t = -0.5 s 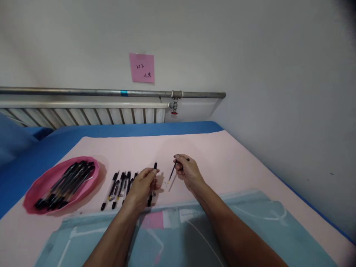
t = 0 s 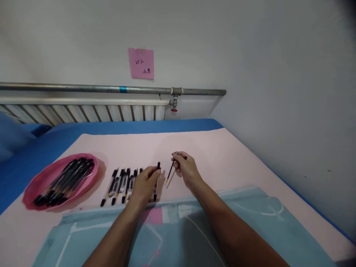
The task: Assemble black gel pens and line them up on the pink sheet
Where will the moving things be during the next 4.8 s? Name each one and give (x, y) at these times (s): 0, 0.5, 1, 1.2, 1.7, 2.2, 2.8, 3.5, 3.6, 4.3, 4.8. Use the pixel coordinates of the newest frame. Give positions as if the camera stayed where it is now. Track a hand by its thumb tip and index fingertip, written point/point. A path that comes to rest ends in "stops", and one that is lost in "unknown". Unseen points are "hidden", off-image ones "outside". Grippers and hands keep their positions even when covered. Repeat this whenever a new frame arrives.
thin ink refill: (170, 171) (169, 173) (163, 179) (163, 180) (161, 180) (161, 180) (160, 182) (159, 185) (159, 186) (158, 183) (158, 183)
clear and black pen cap: (184, 157) (181, 158) (170, 164) (168, 163) (166, 165) (167, 169) (168, 173) (167, 169) (162, 170) (161, 174) (159, 177)
left hand: (161, 169)/(162, 171) (161, 172)/(159, 169) (158, 178)/(161, 178) (161, 179)/(161, 180) (162, 177)/(159, 180) (161, 179)/(158, 181) (163, 180)/(160, 185) (158, 180)/(159, 183) (158, 182)/(159, 185) (153, 177)/(155, 179) (147, 174)/(148, 175)
right hand: (173, 154)/(174, 156) (171, 155)/(171, 157) (162, 165)/(161, 166) (160, 167)/(160, 167) (159, 167)/(158, 168) (163, 172)/(163, 173) (166, 178)/(166, 179) (164, 174)/(162, 168) (165, 174)/(161, 169) (162, 171)/(158, 170) (161, 175)/(158, 174)

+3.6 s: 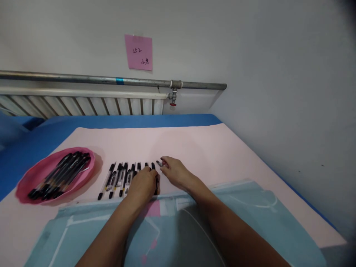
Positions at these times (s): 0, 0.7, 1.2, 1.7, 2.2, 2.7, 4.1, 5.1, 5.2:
clear and black pen cap: (160, 164) (159, 168) (157, 171) (157, 171) (157, 171) (157, 171) hidden hidden hidden
black gel pen barrel: hidden hidden hidden hidden hidden (84, 153) (153, 173) (157, 175) (157, 175)
clear and black pen cap: hidden hidden hidden hidden hidden (84, 141) (162, 160) (164, 161) (165, 161)
left hand: (156, 176)/(157, 179) (151, 171)/(152, 173) (145, 168)/(146, 169) (76, 162)/(79, 161) (81, 169)/(79, 171) (89, 148)/(90, 149) (161, 165)/(159, 169) (164, 164)/(164, 165) (164, 164)/(165, 164)
right hand: (163, 168)/(159, 163) (160, 165)/(156, 164) (159, 169)/(156, 168) (161, 162)/(158, 161) (161, 164)/(158, 164) (161, 163)/(158, 165) (163, 150)/(161, 157) stops

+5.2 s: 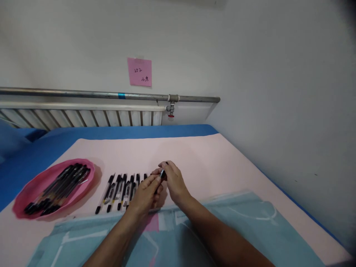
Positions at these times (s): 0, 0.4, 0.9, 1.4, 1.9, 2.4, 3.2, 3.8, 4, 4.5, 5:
black gel pen barrel: (155, 186) (155, 187) (153, 185) (151, 186) (152, 187) (152, 187) (151, 187) (152, 189) stops
thin ink refill: hidden hidden hidden hidden hidden hidden hidden (161, 170) (162, 169) (167, 170) (173, 169)
clear and black pen cap: (164, 172) (164, 171) (167, 162) (167, 167) (166, 167) (166, 167) (167, 167) (173, 162) (175, 161) (183, 158) (186, 156)
left hand: (163, 175)/(163, 175) (162, 176)/(164, 177) (159, 175)/(161, 177) (159, 176)/(160, 182) (158, 174)/(159, 180) (159, 173)/(159, 180) (158, 174)/(159, 180) (159, 175)/(160, 183) (160, 176)/(161, 183) (162, 181)/(162, 188) (158, 178)/(159, 182)
right hand: (163, 163)/(159, 167) (165, 161)/(162, 165) (162, 162)/(164, 164) (157, 167)/(161, 170) (157, 165)/(160, 168) (156, 167)/(158, 170) (157, 167)/(158, 168) (164, 162)/(165, 163) (167, 158)/(168, 159) (176, 154)/(176, 155) (181, 153)/(180, 154)

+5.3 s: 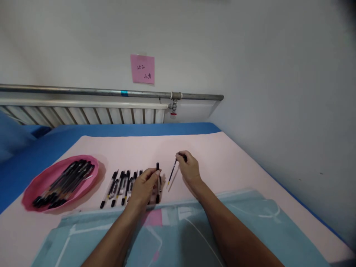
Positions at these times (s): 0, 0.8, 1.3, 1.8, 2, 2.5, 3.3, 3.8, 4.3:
black gel pen barrel: (157, 182) (162, 188) (160, 190) (160, 189) (162, 188) (162, 188) (163, 186) (162, 173) (166, 168)
thin ink refill: (172, 171) (168, 179) (169, 180) (164, 182) stops
clear and black pen cap: (183, 156) (173, 163) (174, 163) (171, 165) (165, 171) (168, 173) (165, 181) (170, 171) (173, 167)
left hand: (160, 170)/(162, 172) (158, 178)/(161, 177) (151, 177)/(154, 177) (150, 176)/(153, 177) (150, 176)/(153, 176) (150, 176)/(152, 178) (151, 179)/(152, 181) (151, 178)/(153, 181) (163, 194)/(162, 200)
right hand: (178, 155)/(177, 156) (170, 163)/(168, 163) (170, 163)/(167, 164) (167, 167)/(164, 165) (163, 173)/(160, 174) (168, 176)/(165, 177) (163, 186)/(162, 187) (168, 176)/(166, 176) (170, 171)/(168, 171)

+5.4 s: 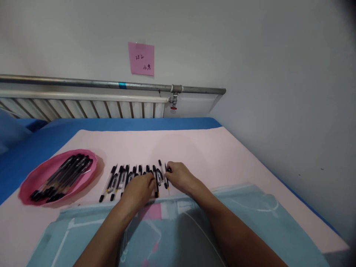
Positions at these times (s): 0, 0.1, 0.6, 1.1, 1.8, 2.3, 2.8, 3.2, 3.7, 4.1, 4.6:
clear and black pen cap: (169, 169) (167, 169) (168, 160) (163, 160) (171, 173) (172, 167) (166, 170) stops
left hand: (154, 179)/(155, 183) (154, 180)/(154, 183) (153, 179)/(154, 182) (151, 177)/(151, 180) (151, 178)/(150, 182) (151, 177)/(149, 183) (151, 179)/(149, 183) (151, 178)/(149, 183) (147, 175)/(144, 181) (147, 175)/(144, 180) (93, 159)/(96, 159)
right hand: (168, 172)/(167, 172) (166, 173)/(165, 173) (164, 162)/(162, 161) (161, 163)/(160, 163) (170, 178)/(171, 179) (168, 171)/(168, 170) (169, 172)/(168, 173) (167, 172)/(164, 171) (168, 172)/(164, 172) (167, 174)/(163, 174) (166, 171)/(163, 172)

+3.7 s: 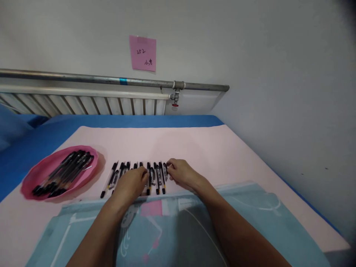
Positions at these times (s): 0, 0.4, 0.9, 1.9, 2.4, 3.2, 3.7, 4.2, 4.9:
black gel pen: hidden hidden hidden hidden (132, 162) (159, 184) (159, 184) (159, 184) (160, 179)
left hand: (148, 172)/(145, 178) (148, 172)/(145, 177) (94, 155)/(98, 156) (82, 166)/(79, 168) (138, 157)/(139, 158) (166, 167)/(167, 171) (166, 167)/(168, 169) (165, 168)/(168, 169) (167, 169)/(169, 175)
right hand: (169, 169)/(165, 169) (168, 171)/(164, 171) (167, 168)/(164, 169) (168, 169)/(165, 171) (166, 159)/(164, 163) (161, 160)/(160, 167) (162, 159)/(162, 167) (162, 160)/(163, 168) (172, 149)/(168, 155)

